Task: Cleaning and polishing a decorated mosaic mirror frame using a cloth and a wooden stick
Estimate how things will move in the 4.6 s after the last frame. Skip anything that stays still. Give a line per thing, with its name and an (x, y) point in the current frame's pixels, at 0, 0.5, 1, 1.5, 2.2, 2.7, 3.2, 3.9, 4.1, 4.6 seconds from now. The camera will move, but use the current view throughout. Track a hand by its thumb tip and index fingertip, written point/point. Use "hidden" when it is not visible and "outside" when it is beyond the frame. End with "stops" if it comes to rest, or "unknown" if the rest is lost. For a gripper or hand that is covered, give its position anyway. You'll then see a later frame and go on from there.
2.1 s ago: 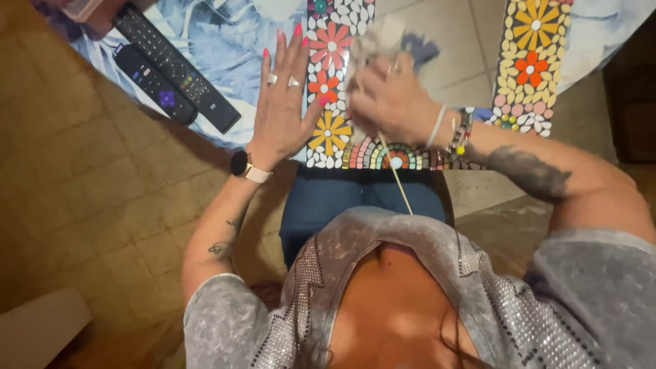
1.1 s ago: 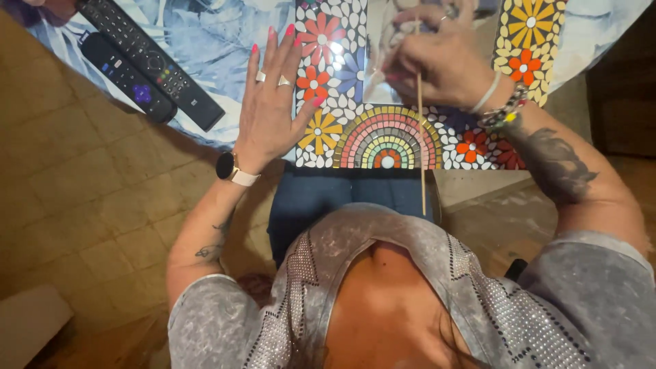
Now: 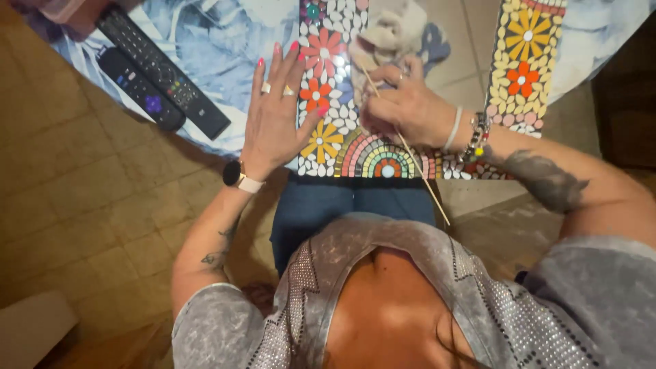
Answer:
off-white patterned cloth: (398, 43) outside (411, 43) outside outside outside stops
thin wooden stick: (405, 146) (406, 44) (413, 132) (391, 73) (503, 37) (422, 8) outside outside (493, 13) (523, 13)
right hand: (368, 98)/(376, 108) (369, 12)/(377, 24) (385, 102)/(381, 100) (375, 53)/(373, 42) outside (391, 21)/(403, 24) (379, 34)/(388, 37) stops

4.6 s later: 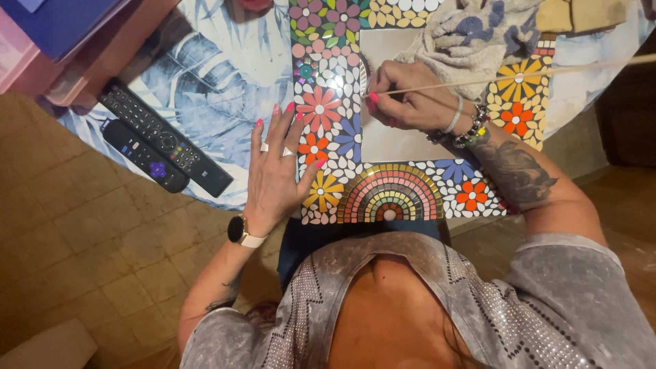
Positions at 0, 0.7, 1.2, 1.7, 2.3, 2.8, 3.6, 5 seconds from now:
off-white patterned cloth: (479, 43) (479, 43) (468, 36) outside (392, 49) (436, 146) (500, 141) (362, 143)
thin wooden stick: (512, 77) (513, 85) (461, 113) (396, 52) (396, 88) (433, 203) (487, 199) (572, 149)
left hand: (318, 158)/(304, 119) (318, 158)/(304, 118) (322, 157)/(303, 117) (320, 159)/(299, 117) (318, 159)/(304, 124) (319, 160)/(306, 129) (321, 155)/(310, 124) (385, 163)/(397, 146)
right hand: (374, 92)/(384, 98) (377, 91)/(383, 97) (422, 90)/(428, 76) (371, 35)/(380, 31) (373, 56)/(388, 43) (403, 173)/(408, 161) (458, 163)/(474, 158) (543, 142)/(534, 151)

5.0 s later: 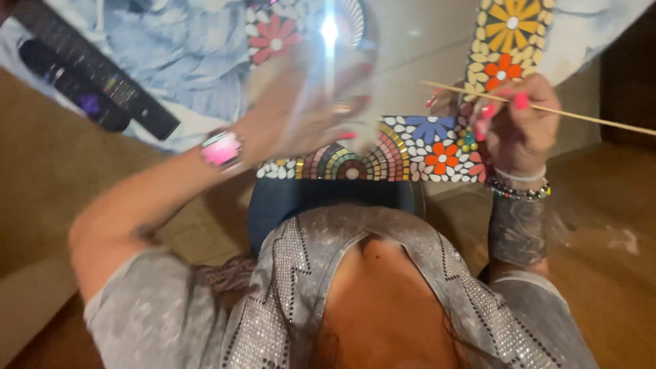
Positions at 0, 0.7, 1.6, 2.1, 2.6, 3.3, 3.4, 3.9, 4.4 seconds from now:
off-white patterned cloth: (313, 92) (429, 112) (407, 68) (319, 29) (329, 38) (316, 37) stops
thin wooden stick: (543, 109) (594, 114) outside (607, 105) (616, 115) (612, 116) (613, 117) (612, 115) (594, 115)
left hand: (343, 118)/(358, 99) (431, 134)/(453, 119) (431, 114)/(451, 98) (350, 51)/(360, 64) (362, 61)/(356, 59) (335, 59)/(344, 64) (335, 61)/(344, 65) (344, 57)/(345, 63) (344, 62)/(346, 64)
right hand: (513, 100)/(503, 110) (590, 102)/(578, 110) (639, 121)/(630, 116) (530, 106)/(517, 113) (511, 107)/(508, 113) (502, 105)/(502, 117) (502, 106)/(502, 118) (495, 105)/(494, 119) (481, 107)/(484, 118)

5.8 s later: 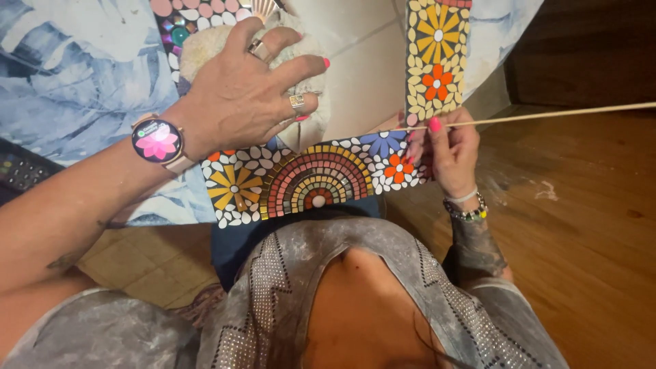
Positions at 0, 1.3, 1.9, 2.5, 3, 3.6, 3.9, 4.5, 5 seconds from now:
off-white patterned cloth: (258, 80) (395, 104) (386, 103) (355, 112) (359, 61) outside (383, 119) (399, 86) (400, 21)
thin wooden stick: (528, 117) (559, 146) (558, 143) (500, 223) (573, 185) (573, 189) (533, 184) (558, 162) (540, 110)
left hand: (298, 96)/(296, 100) (404, 136)/(420, 134) (396, 138)/(413, 133) (358, 122)/(382, 119) unknown
right hand: (430, 120)/(433, 132) (515, 123)/(508, 137) (505, 119)/(499, 118) (467, 134)/(464, 138) (540, 95)/(545, 98) (507, 110)/(508, 112) (481, 108)/(480, 104) (508, 80)/(506, 78) (489, 40)/(489, 39)

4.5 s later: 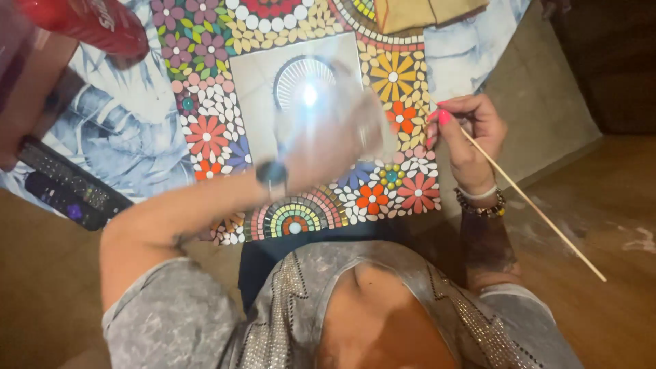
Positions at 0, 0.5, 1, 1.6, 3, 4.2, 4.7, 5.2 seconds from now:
mosaic-framed mirror: (302, 108) (302, 108) (302, 108) (302, 108) (423, 183) (338, 146) stops
off-white patterned cloth: (343, 123) (329, 72) (175, 87) (175, 221) (163, 284) (188, 270) (147, 223) (262, 156)
thin wooden stick: (516, 188) (478, 134) (460, 173) (457, 295) (563, 349) (467, 118) hidden hidden
left hand: (365, 137)/(375, 121) (357, 90)/(356, 83) (222, 89)/(220, 68) (211, 228)/(205, 217) (163, 277)/(191, 243) (193, 235)/(202, 246) (175, 206)/(118, 218) (233, 155)/(249, 148)
right hand: (442, 108)/(443, 106) (413, 75)/(416, 74) (425, 78)/(416, 69) (425, 249)/(409, 245) (496, 304)/(502, 319) (448, 161)/(449, 159) (541, 106)/(523, 119) (465, 150)/(450, 156)

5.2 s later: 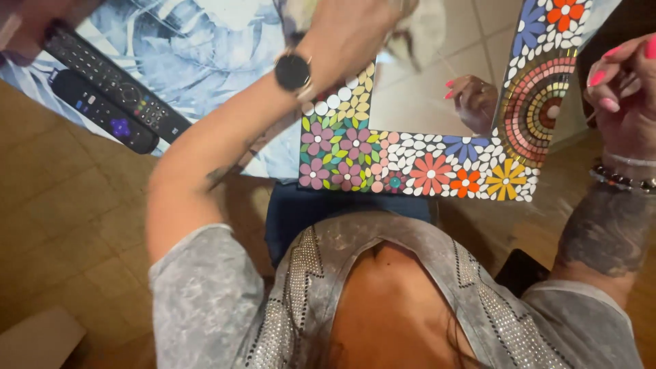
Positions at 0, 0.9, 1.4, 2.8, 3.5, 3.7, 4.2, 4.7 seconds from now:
off-white patterned cloth: (400, 26) (286, 135) (286, 133) stops
thin wooden stick: hidden (504, 137) (503, 134) (501, 115) (498, 111) (499, 119) (497, 138) (495, 116)
left hand: (362, 18)/(390, 11) (328, 167)/(331, 157) (324, 165)/(330, 156) (325, 166)/(330, 156) (326, 165)/(327, 157) (326, 162)/(328, 158) (328, 168)/(328, 158) (326, 158)/(328, 155)
right hand: (648, 47)/(613, 60) (379, 124)/(395, 123) (390, 127)/(401, 129) (387, 126)/(400, 125) (391, 126)/(404, 125) (386, 124)/(399, 126) (382, 126)/(397, 130) (378, 120)/(393, 123)

